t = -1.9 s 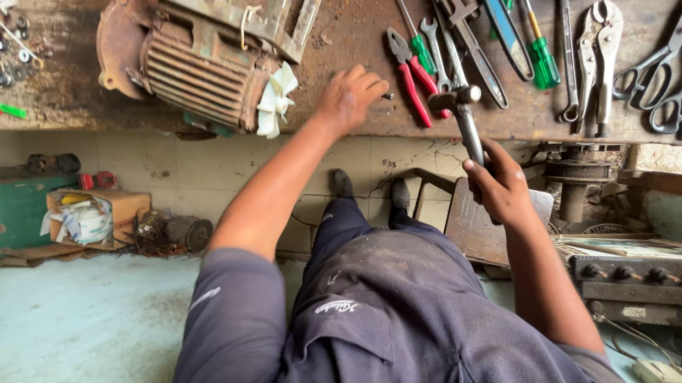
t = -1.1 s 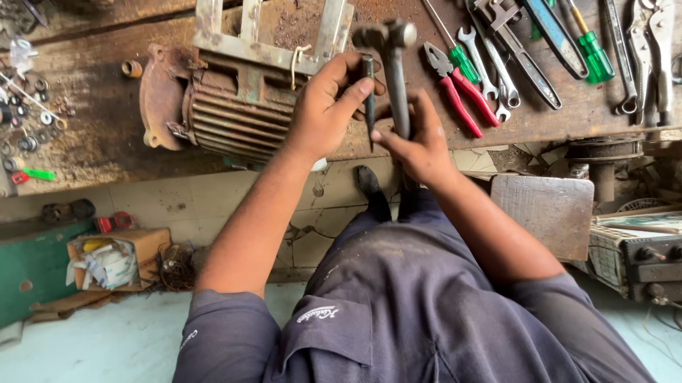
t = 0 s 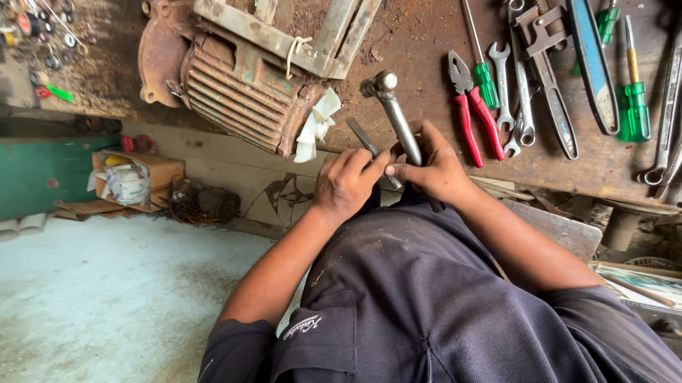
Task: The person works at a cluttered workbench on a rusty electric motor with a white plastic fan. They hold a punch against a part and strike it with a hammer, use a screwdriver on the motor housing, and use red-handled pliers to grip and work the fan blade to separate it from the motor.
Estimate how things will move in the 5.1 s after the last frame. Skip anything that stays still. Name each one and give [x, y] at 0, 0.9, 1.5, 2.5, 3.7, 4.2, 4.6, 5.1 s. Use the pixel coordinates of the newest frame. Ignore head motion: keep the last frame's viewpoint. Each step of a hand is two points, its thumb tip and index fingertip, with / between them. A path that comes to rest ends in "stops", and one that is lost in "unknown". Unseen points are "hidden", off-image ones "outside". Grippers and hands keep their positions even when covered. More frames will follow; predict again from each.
ball-peen hammer: [401, 126] [393, 124] [392, 123] [412, 107] [400, 105] [413, 95] [404, 107] [430, 98]
steel chisel punch: [373, 152] [361, 140] [357, 137] [366, 138] [376, 141] [375, 143] [378, 146] [373, 142]
left hand: [372, 166]/[384, 154] [366, 150]/[358, 152] [368, 137]/[377, 150] [369, 129]/[381, 141] [380, 129]/[391, 142] [382, 135]/[393, 148] [385, 135]/[394, 148] [378, 135]/[391, 147]
right hand: [389, 172]/[403, 140] [390, 169]/[398, 133] [389, 162]/[397, 133] [421, 131]/[412, 109] [410, 110]/[410, 124] [417, 109]/[417, 122] [414, 115]/[420, 128] [424, 123]/[430, 122]

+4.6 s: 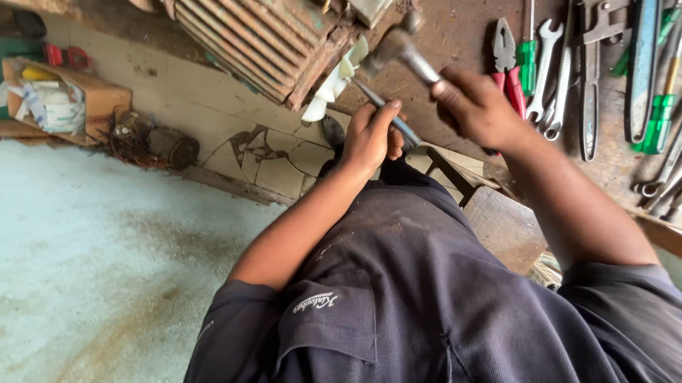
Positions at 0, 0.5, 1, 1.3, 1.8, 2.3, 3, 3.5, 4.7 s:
ball-peen hammer: [426, 72] [456, 68] [429, 108] [450, 128] [471, 54] [394, 54] [383, 35] [384, 53] [360, 47]
steel chisel punch: [388, 113] [381, 106] [396, 112] [421, 100] [417, 71] [376, 38] [349, 38] [381, 44] [350, 51]
left hand: [395, 101]/[400, 118] [388, 99]/[397, 116] [388, 135]/[388, 132] [352, 64]/[389, 27] [392, 94]/[405, 66] [372, 60]/[391, 24] [361, 47]/[386, 10] [383, 60]/[410, 1] [354, 52]/[354, 31]
right hand: [437, 84]/[437, 101] [444, 95]/[447, 95] [400, 146]/[416, 127] [407, 155]/[437, 134] [408, 77]/[447, 70] [343, 78]/[379, 50] [331, 63]/[365, 39] [338, 68]/[379, 57] [332, 66]/[370, 41]

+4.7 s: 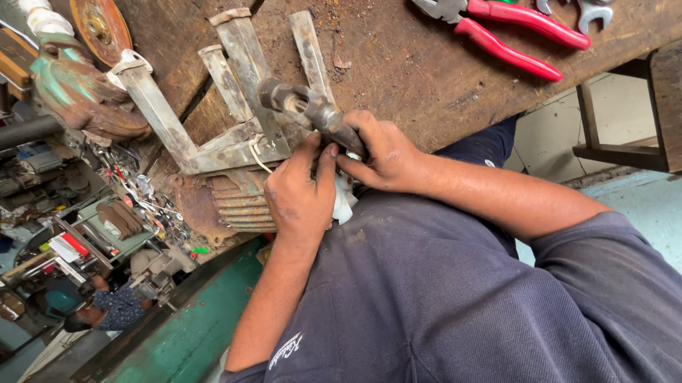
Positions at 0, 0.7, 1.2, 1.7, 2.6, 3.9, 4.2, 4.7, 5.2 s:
ball-peen hammer: [339, 130] [395, 36] [379, 16] outside [359, 38] [366, 57] [368, 55] [354, 16] outside
steel chisel punch: [328, 149] [326, 135] [323, 135] [322, 135] [322, 137] [320, 137] [318, 135] [322, 130] [323, 133]
right hand: [337, 160]/[338, 122] [410, 73]/[415, 35] [394, 45]/[404, 18] [372, 34]/[399, 15] [372, 68]/[384, 39] [372, 86]/[388, 63] [373, 82]/[393, 59] [370, 38]/[388, 14] [359, 32]/[378, 2]

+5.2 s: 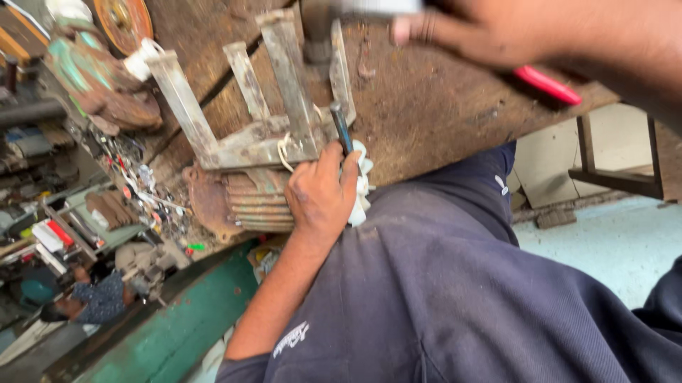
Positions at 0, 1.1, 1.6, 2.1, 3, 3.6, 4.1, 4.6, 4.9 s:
ball-peen hammer: [384, 6] [378, 16] [377, 19] [390, 26] [411, 37] [404, 39] [375, 15] [386, 19] [393, 22]
right hand: [397, 42]/[413, 15] [391, 60]/[412, 29] [388, 51]/[411, 23] unknown

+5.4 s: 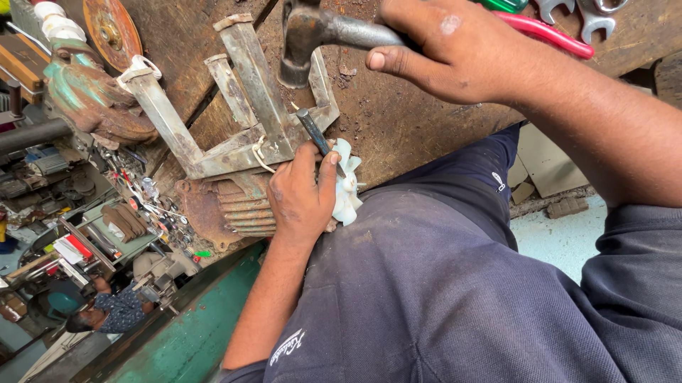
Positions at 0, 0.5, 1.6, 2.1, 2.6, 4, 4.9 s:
ball-peen hammer: [364, 34] [358, 47] hidden [454, 54] [450, 121] [407, 87] [409, 86]
steel chisel punch: [319, 138] [319, 140] [330, 140] [346, 158] [420, 186] [407, 148] [402, 147]
left hand: [335, 156]/[323, 152] [335, 158]/[322, 149] [346, 157]/[330, 151] [355, 164]/[347, 148] [417, 188]/[421, 172] [412, 141]/[425, 136] [393, 138]/[417, 132]

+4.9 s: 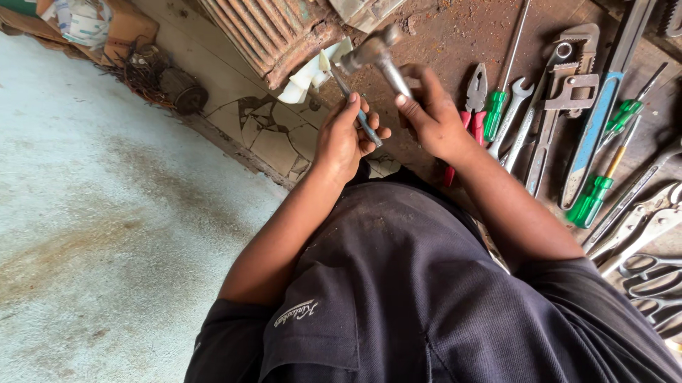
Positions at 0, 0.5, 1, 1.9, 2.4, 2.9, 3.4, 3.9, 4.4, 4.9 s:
ball-peen hammer: [397, 85] [408, 75] [399, 86] [417, 81] [486, 103] [481, 79] [475, 65] [443, 82] stops
steel chisel punch: [355, 106] [356, 110] [358, 113] [357, 114] [406, 104] [441, 87] [480, 66] [454, 97] stops
left hand: [352, 93]/[364, 109] [356, 97]/[367, 113] [360, 97]/[371, 113] [363, 97]/[374, 114] [413, 122]/[416, 117] [370, 151]/[374, 140] [216, 215]/[228, 215] [209, 200]/[220, 204] [222, 219]/[235, 212] [235, 229]/[243, 224]
right hand: [398, 98]/[398, 83] [402, 95]/[397, 73] [405, 96]/[400, 76] [411, 101]/[407, 82] [477, 122]/[481, 99] [467, 106]/[497, 65] [454, 104]/[477, 81] [409, 145]/[429, 135] [419, 178]/[437, 170] [420, 183]/[435, 173]

